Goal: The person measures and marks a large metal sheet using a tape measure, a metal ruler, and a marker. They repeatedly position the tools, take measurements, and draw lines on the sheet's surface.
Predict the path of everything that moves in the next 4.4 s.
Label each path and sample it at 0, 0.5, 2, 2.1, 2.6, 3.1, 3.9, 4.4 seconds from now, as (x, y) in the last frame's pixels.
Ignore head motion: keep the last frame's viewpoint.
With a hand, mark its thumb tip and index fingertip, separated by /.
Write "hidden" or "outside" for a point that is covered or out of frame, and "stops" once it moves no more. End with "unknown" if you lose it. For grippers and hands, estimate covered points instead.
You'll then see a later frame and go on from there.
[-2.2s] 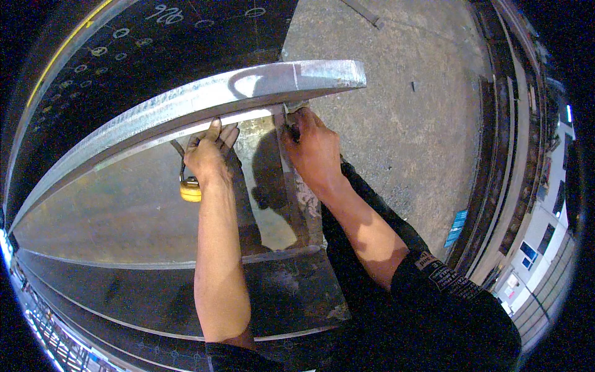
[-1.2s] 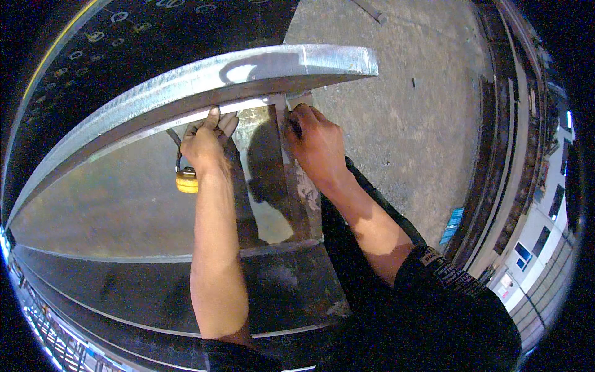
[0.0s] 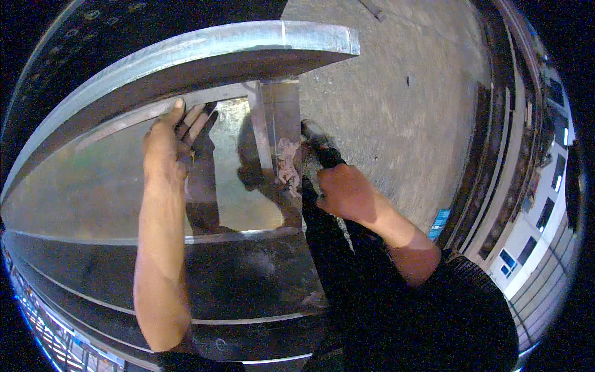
L-shaped metal square ruler: (223, 92) (149, 303) (154, 226) stops
yellow tape measure with strap: (169, 160) (169, 160) (205, 159) (275, 189) (411, 190) (176, 110) (148, 132) (170, 145)
left hand: (181, 104)/(183, 104) (97, 251)/(105, 240) (380, 304)/(363, 283) (355, 265)/(340, 239) (395, 179)/(383, 167) (309, 119)/(310, 120) (300, 128)/(299, 138) (402, 142)/(401, 150)
right hand: (320, 199)/(329, 188) (383, 171)/(392, 169) (194, 170)/(200, 141) (266, 200)/(269, 169) (425, 188)/(393, 200) (187, 101)/(172, 131) (154, 124)/(152, 152) (169, 138)/(168, 163)

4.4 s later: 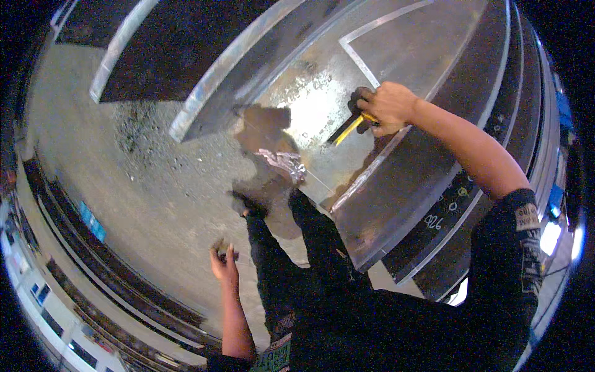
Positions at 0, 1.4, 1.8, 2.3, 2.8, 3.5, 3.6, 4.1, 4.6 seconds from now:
long yellow measuring tape strip: hidden (500, 162) (500, 162) (500, 162) (500, 162) (496, 169) (498, 169) (501, 230) (488, 254)
left hand: (231, 246)/(222, 240) (203, 224)/(206, 226) (211, 236)/(211, 231) (306, 251)/(302, 241) (333, 233)/(326, 226) (329, 243)/(323, 235) (323, 247)/(317, 238) (438, 285)/(430, 268) (433, 259)/(423, 254)
right hand: (379, 128)/(367, 105) (320, 294)/(321, 294) (426, 229)/(426, 227) (443, 186)/(445, 185) (441, 181)/(444, 179) (445, 193)/(443, 190) (445, 193)/(443, 190) (449, 250)/(444, 239) (408, 291)/(407, 277)

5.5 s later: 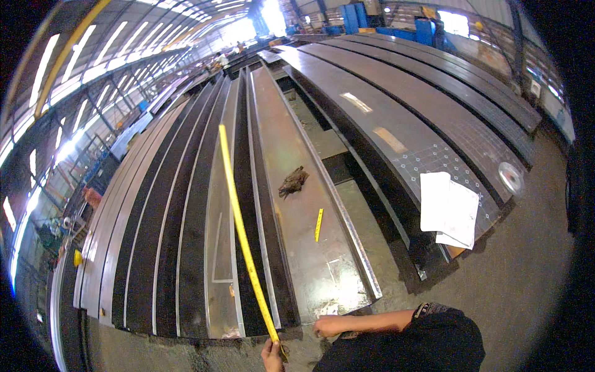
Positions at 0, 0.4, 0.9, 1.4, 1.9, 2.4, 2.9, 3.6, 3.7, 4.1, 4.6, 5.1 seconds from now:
yellow tape measure with strap: (232, 290) (232, 290) (232, 290) (237, 265) hidden hidden hidden hidden hidden hidden hidden (240, 242)
long yellow measuring tape strip: (243, 237) (189, 279) (187, 310) (196, 307) (202, 311) (228, 305) (227, 307) (227, 307) (227, 307) (227, 307) (225, 306) (204, 308)
white chalk marker: hidden hidden hidden hidden hidden hidden hidden (217, 282) (217, 282) (217, 282) (213, 284) (225, 312)
left hand: (278, 341)/(280, 336) (247, 369)/(250, 369) (235, 371)/(237, 371) (227, 353)/(227, 350) (228, 347)/(228, 345) (225, 341)/(224, 340) stops
right hand: (322, 334)/(316, 333) (310, 347)/(308, 345) (234, 302)/(231, 304) (240, 265)/(236, 267) (230, 267)/(226, 267) (222, 279)/(220, 279) (220, 284)/(216, 284) (219, 286)/(216, 285) (218, 286)/(216, 285) (219, 286)/(216, 285) (216, 286)/(210, 286) (225, 310)/(224, 310)

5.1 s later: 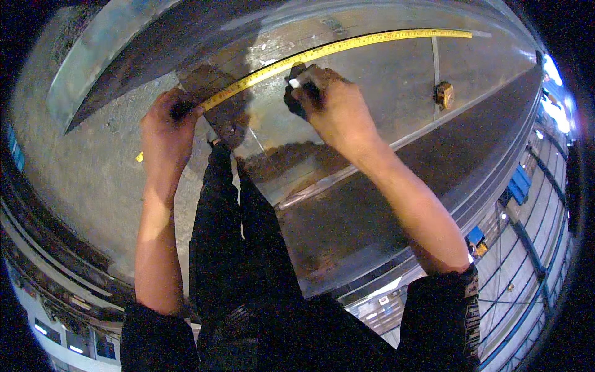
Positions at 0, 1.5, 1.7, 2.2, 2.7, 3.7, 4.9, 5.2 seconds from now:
long yellow measuring tape strip: (321, 51) (322, 51) (321, 51) (322, 50) (324, 52) (345, 126) (324, 132) (324, 132)
white chalk marker: (295, 84) (279, 75) (279, 77) hidden hidden hidden (407, 102) (408, 102)
left hand: (195, 110)/(189, 98) (192, 110)/(185, 107) (191, 110)/(185, 107) (191, 111)/(184, 109) (193, 110)/(187, 108) (235, 174)/(228, 161) (249, 167)/(246, 154) (250, 166)/(244, 152)
right hand: (305, 91)/(303, 77) (284, 94)/(295, 74) (281, 90)/(293, 80) (324, 109)/(323, 107) (370, 48)/(362, 22) (377, 109)/(374, 99) (393, 104)/(391, 88) (394, 103)/(392, 88)

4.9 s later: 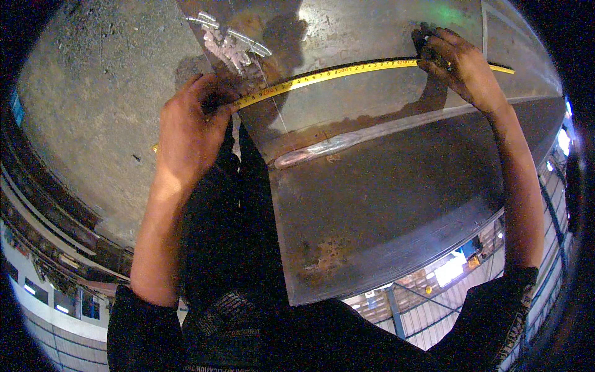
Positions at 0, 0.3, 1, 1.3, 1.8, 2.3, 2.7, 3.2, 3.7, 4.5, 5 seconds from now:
long yellow measuring tape strip: (339, 72) (339, 72) (343, 73) (343, 76) (343, 76) (344, 72) (342, 72) (342, 72) (348, 75) (500, 105) (529, 89)
white chalk marker: (448, 64) (449, 64) (447, 63) (361, 96) (331, 97) (320, 90) (318, 90) hidden hidden (324, 352) (267, 320)
left hand: (227, 104)/(226, 86) (229, 103)/(224, 86) (229, 103)/(223, 84) (215, 114)/(211, 89) (215, 114)/(213, 104) (211, 111)/(210, 104) (207, 110)/(207, 103) (204, 110)/(204, 97) (211, 114)/(208, 104) (481, 187)/(467, 151) (68, 113)/(71, 117)
right hand: (431, 63)/(430, 44) (432, 62)/(432, 44) (438, 59)/(432, 40) (384, 107)/(376, 73) (338, 115)/(348, 95) (325, 103)/(338, 84) (323, 101)/(337, 83) (317, 106)/(327, 87) (348, 212)/(358, 204) (323, 359)/(338, 346) (262, 329)/(273, 314)

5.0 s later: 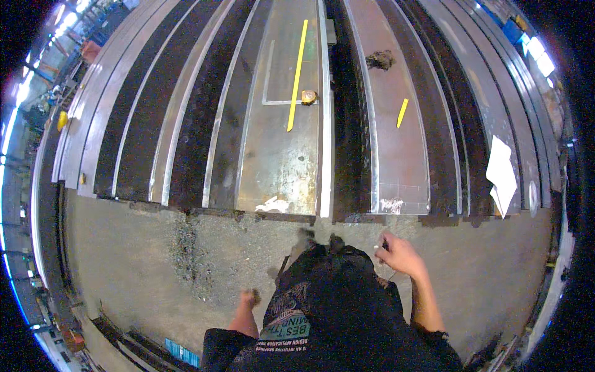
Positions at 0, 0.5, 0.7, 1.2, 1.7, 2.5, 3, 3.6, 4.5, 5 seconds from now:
L-shaped metal square ruler: (266, 100) (266, 100) (266, 100) (266, 100) (266, 100) (276, 104) (258, 126) (252, 168) (226, 141) (226, 141)
long yellow measuring tape strip: (298, 74) (298, 74) (298, 74) (298, 74) (288, 67) (243, 38) stops
white chalk marker: (377, 246) (331, 267) (310, 260) hidden hidden hidden hidden hidden hidden hidden
left hand: (254, 286)/(257, 288) (277, 308)/(279, 309) (265, 309)/(269, 309) (236, 286)/(238, 290) (228, 294)/(230, 295) (203, 285)/(207, 287) (202, 282)/(205, 285) (186, 259)/(188, 261) (166, 214)/(167, 215) (197, 181)/(200, 172)
right hand: (377, 251)/(383, 244) (331, 271)/(331, 261) (308, 267)/(311, 257) (284, 222)/(291, 218) (302, 140)/(316, 140) (297, 111)/(297, 111) (277, 143)/(280, 134) (273, 185)/(278, 177) (265, 270)/(270, 270) (258, 263)/(266, 267)

